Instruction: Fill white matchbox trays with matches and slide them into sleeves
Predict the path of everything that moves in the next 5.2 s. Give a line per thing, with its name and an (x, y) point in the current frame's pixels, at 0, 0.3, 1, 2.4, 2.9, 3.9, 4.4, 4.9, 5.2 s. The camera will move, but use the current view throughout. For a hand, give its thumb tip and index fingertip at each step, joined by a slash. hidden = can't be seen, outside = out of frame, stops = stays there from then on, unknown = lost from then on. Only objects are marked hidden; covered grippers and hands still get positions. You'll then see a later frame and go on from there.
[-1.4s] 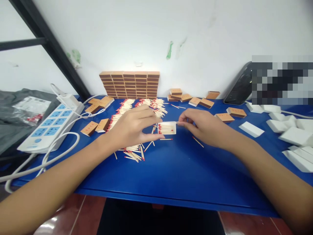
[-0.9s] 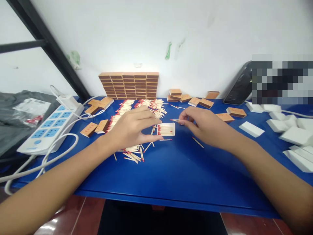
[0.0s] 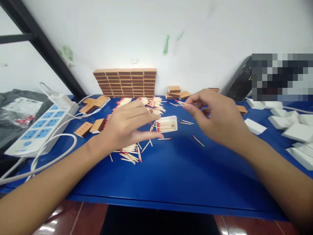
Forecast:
white matchbox tray: (167, 124) (164, 126) (158, 116) (162, 130) (161, 130) (154, 116) (156, 119) (159, 125) (162, 131)
red-tipped wooden match: (180, 102) (165, 124) hidden hidden hidden hidden hidden hidden hidden
red-tipped wooden match: hidden hidden (171, 127) (164, 130) hidden hidden hidden hidden hidden
red-tipped wooden match: (187, 121) (187, 121) (187, 121) (187, 121) (187, 121) (187, 121) (185, 121) (177, 120) (169, 122)
left hand: (164, 137)/(161, 121) (163, 137)/(160, 121) (158, 127)/(152, 116) (163, 138)/(158, 128) (162, 139)/(157, 130) (159, 122)/(149, 119) (158, 125)/(149, 122) (160, 132)/(155, 123) (163, 139)/(158, 131)
right hand: (186, 103)/(185, 108) (172, 121)/(171, 126) (177, 128)/(179, 131) (169, 129)/(168, 130) (167, 134)/(169, 138) (187, 104)/(180, 103) (180, 122)/(185, 124) (176, 120)/(179, 124) (170, 121)/(171, 123)

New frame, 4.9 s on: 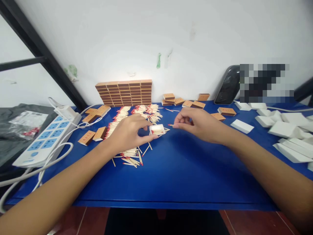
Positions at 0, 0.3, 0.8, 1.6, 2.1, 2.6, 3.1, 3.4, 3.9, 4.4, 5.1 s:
white matchbox tray: (157, 130) (161, 135) (149, 116) (156, 128) (157, 128) (153, 124) (159, 131) (149, 119) (152, 120) (153, 121) (161, 131)
red-tipped wooden match: (173, 125) (165, 127) hidden hidden hidden hidden hidden hidden hidden hidden hidden
red-tipped wooden match: (177, 126) (176, 125) (174, 124) (171, 126) hidden hidden hidden hidden hidden hidden hidden
left hand: (159, 136)/(153, 128) (162, 143)/(157, 135) (151, 121)/(143, 118) (158, 133)/(149, 129) (158, 134)/(149, 132) (156, 129)/(145, 128) (161, 137)/(153, 133) (153, 122)/(142, 123) (156, 125)/(145, 126) (156, 126)/(146, 126) (162, 136)/(157, 130)
right hand: (172, 125)/(176, 128) (167, 126)/(168, 128) (175, 123)/(178, 126) (174, 123)/(176, 127) (172, 119)/(173, 122) (175, 127)/(177, 129) (170, 124)/(169, 127) (166, 135)/(167, 136) (165, 128)/(166, 131) (165, 129)/(167, 132) (167, 124)/(168, 126)

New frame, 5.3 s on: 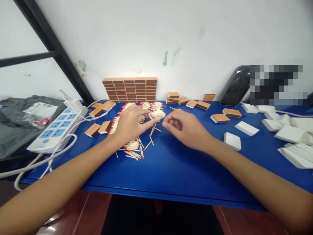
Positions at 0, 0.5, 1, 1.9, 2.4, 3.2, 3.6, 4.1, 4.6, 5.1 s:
white matchbox tray: (157, 115) (155, 113) (156, 114) (156, 119) (156, 120) (160, 127) (159, 127) (160, 129) (160, 131) (163, 129)
red-tipped wooden match: (152, 140) (153, 138) (159, 138) (159, 138) (160, 136) (160, 128) hidden hidden hidden hidden
red-tipped wooden match: hidden hidden hidden hidden hidden (170, 133) (169, 135) (167, 137) (165, 139) (172, 144)
left hand: (159, 120)/(153, 116) (156, 116)/(150, 114) (158, 117)/(151, 116) (158, 122)/(152, 120) (158, 123)/(152, 122) (162, 133)/(155, 129) (159, 131)/(152, 130) (160, 134)/(155, 129) (158, 137)/(153, 132) (157, 139)/(152, 133)
right hand: (163, 123)/(164, 125) (156, 133)/(154, 131) (165, 128)/(168, 130) (166, 129)/(169, 132) (165, 134)/(168, 138) (167, 126)/(170, 129) (166, 130)/(167, 132) (167, 132)/(168, 135) (167, 134)/(169, 136) (168, 134)/(171, 136)

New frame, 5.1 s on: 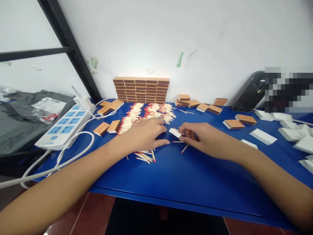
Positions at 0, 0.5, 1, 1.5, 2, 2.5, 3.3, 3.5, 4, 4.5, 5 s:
red-tipped wooden match: (185, 149) (191, 154) stops
right hand: (180, 138)/(182, 139) (181, 138)/(182, 139) (176, 138)/(180, 139) (175, 138)/(180, 140) (174, 139)/(182, 140) (174, 141)/(184, 141) (177, 139)/(181, 140) stops

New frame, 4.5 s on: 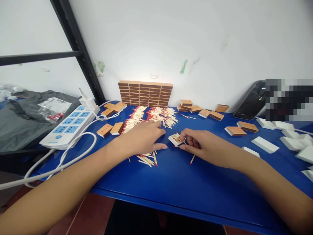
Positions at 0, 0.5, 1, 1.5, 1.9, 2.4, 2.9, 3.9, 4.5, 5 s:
left hand: (166, 147)/(163, 136) (170, 146)/(167, 139) (174, 146)/(168, 141) (172, 145)/(168, 138) (173, 145)/(169, 138) (172, 142)/(167, 136) stops
right hand: (180, 145)/(182, 144) (180, 143)/(182, 146) (179, 142)/(180, 144) (181, 147)/(187, 145) (183, 145)/(190, 149) (181, 143)/(186, 146) stops

